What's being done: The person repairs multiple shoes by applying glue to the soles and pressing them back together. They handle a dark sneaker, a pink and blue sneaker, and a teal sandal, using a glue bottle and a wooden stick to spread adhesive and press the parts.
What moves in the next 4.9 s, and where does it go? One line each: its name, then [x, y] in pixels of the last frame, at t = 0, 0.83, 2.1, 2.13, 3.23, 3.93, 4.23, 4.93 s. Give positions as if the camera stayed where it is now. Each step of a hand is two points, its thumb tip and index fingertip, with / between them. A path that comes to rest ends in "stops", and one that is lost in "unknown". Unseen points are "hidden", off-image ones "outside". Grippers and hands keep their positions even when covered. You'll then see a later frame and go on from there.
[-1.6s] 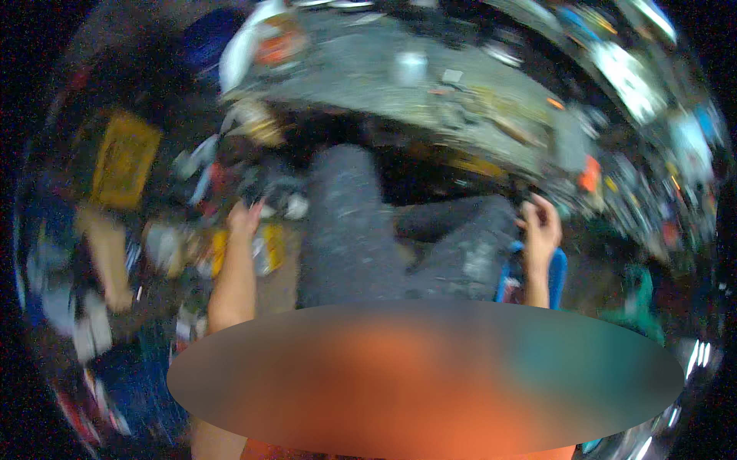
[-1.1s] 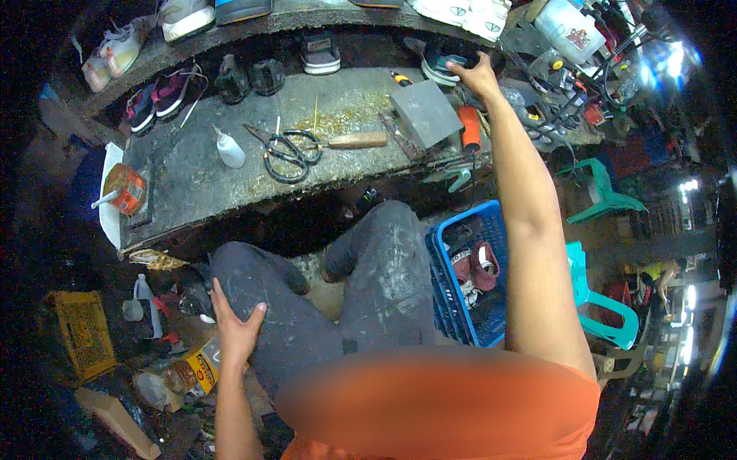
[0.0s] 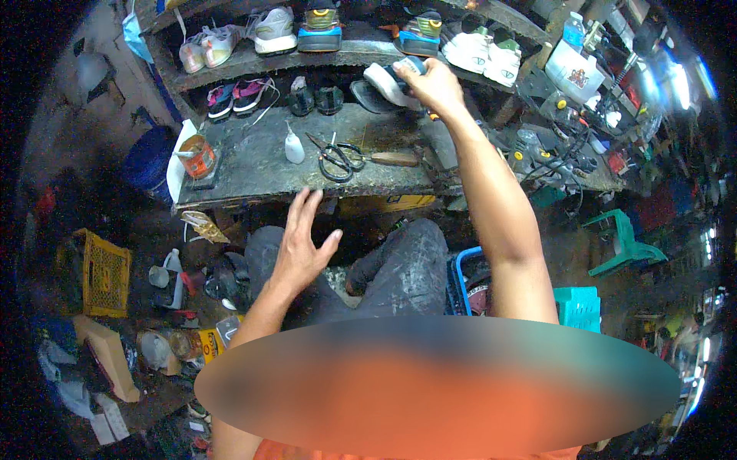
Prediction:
teal sandal with white midsole and black sole: [389, 87] [286, 294] [295, 324] [294, 321] [293, 348] [287, 318] [287, 311] [285, 330]
thin wooden stick: hidden hidden [393, 343] [390, 342] [400, 360] [375, 358] [369, 358] [369, 349]
left hand: [333, 235]/[314, 190] [289, 292]/[260, 241] [330, 364]/[308, 321] [329, 361]/[307, 318] [325, 377]/[302, 346] [311, 347]/[285, 294] [307, 340]/[293, 297] [311, 359]/[291, 317]
right hand: [395, 71]/[417, 75] [360, 132]/[365, 128] [320, 351]/[315, 322] [319, 346]/[314, 319] [325, 370]/[309, 353] [325, 344]/[307, 335] [321, 338]/[306, 331] [305, 363]/[297, 334]

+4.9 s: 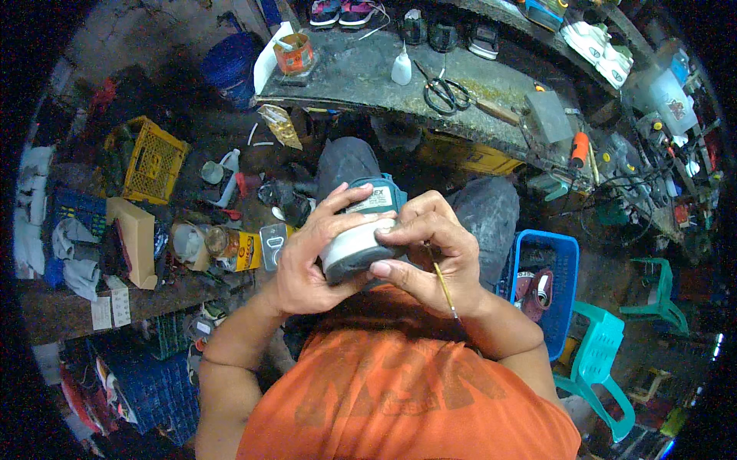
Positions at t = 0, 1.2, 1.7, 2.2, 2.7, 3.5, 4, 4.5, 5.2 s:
teal sandal with white midsole and black sole: [363, 232] [366, 240] [381, 238] [382, 235] [385, 241] [388, 241] [386, 237] [367, 229] [376, 191]
thin wooden stick: [441, 281] [495, 285] [475, 316] [466, 313] [473, 323] [474, 325] [470, 315] [520, 255] [500, 248]
left hand: [376, 274]/[377, 218] [391, 286]/[391, 248] [402, 288]/[417, 255] [400, 289]/[418, 257] [400, 289]/[417, 256] [404, 292]/[417, 253] [399, 289]/[419, 253] [350, 245]/[347, 194] [236, 185]/[255, 143]
right hand: [374, 275]/[379, 238] [492, 308]/[462, 282] [443, 311]/[436, 299] [442, 307]/[432, 297] [454, 315]/[439, 309] [451, 316]/[438, 308] [451, 306]/[435, 300] [508, 258]/[502, 230] [457, 260]/[468, 229]

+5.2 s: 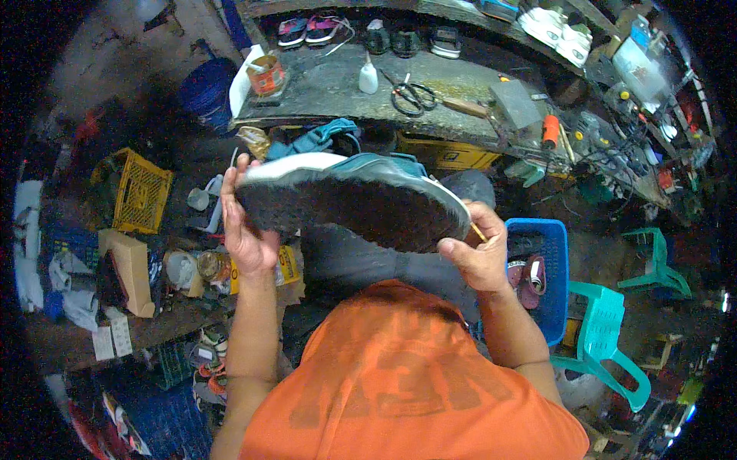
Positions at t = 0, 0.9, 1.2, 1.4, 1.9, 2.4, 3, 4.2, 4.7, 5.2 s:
teal sandal with white midsole and black sole: [351, 193] [337, 214] [335, 217] [334, 218] [334, 220] [335, 221] [336, 222] [338, 230] stops
thin wooden stick: [477, 231] [429, 241] [415, 252] [413, 254] [407, 259] [406, 263] [409, 261] hidden [416, 261] [421, 259]
left hand: [223, 202]/[236, 162] [343, 224]/[333, 207] [346, 235]/[342, 219] [348, 239]/[344, 224] [351, 241]/[348, 225] [354, 241]/[351, 225] [354, 243]/[349, 227] stops
right hand: [437, 248]/[444, 218] [416, 251]/[399, 219] [389, 254]/[384, 237] [389, 255]/[383, 239] [385, 259]/[384, 243] stops

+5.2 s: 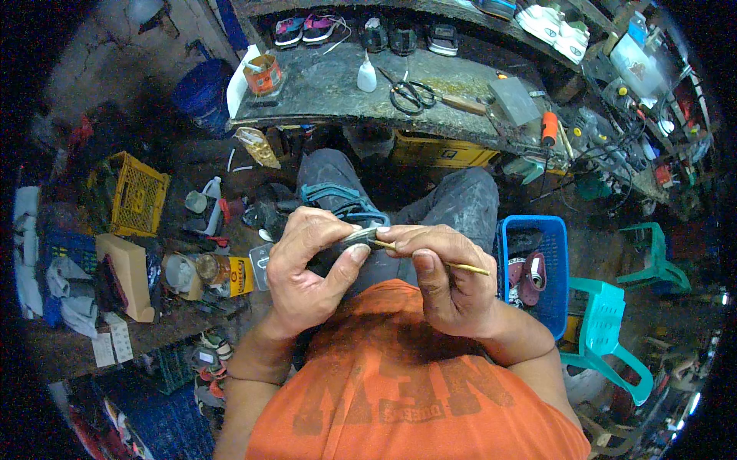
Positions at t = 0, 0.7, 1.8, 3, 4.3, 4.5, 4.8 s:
teal sandal with white midsole and black sole: [344, 228] [350, 207] [310, 177] [400, 227] [428, 259] [426, 265] [427, 273]
thin wooden stick: [432, 258] [471, 216] [442, 70] [433, 87] stops
left hand: [361, 245]/[355, 231] [357, 212]/[343, 198] [268, 154]/[253, 132] [374, 184]/[375, 162] [409, 239]/[408, 224] [411, 262]/[405, 241] [407, 263]/[397, 253]
right hand: [403, 254]/[398, 242] [441, 208]/[420, 195] [421, 84]/[433, 77] [438, 256]/[444, 187] [416, 244]/[428, 243] [415, 247]/[427, 250] [412, 245]/[430, 252]

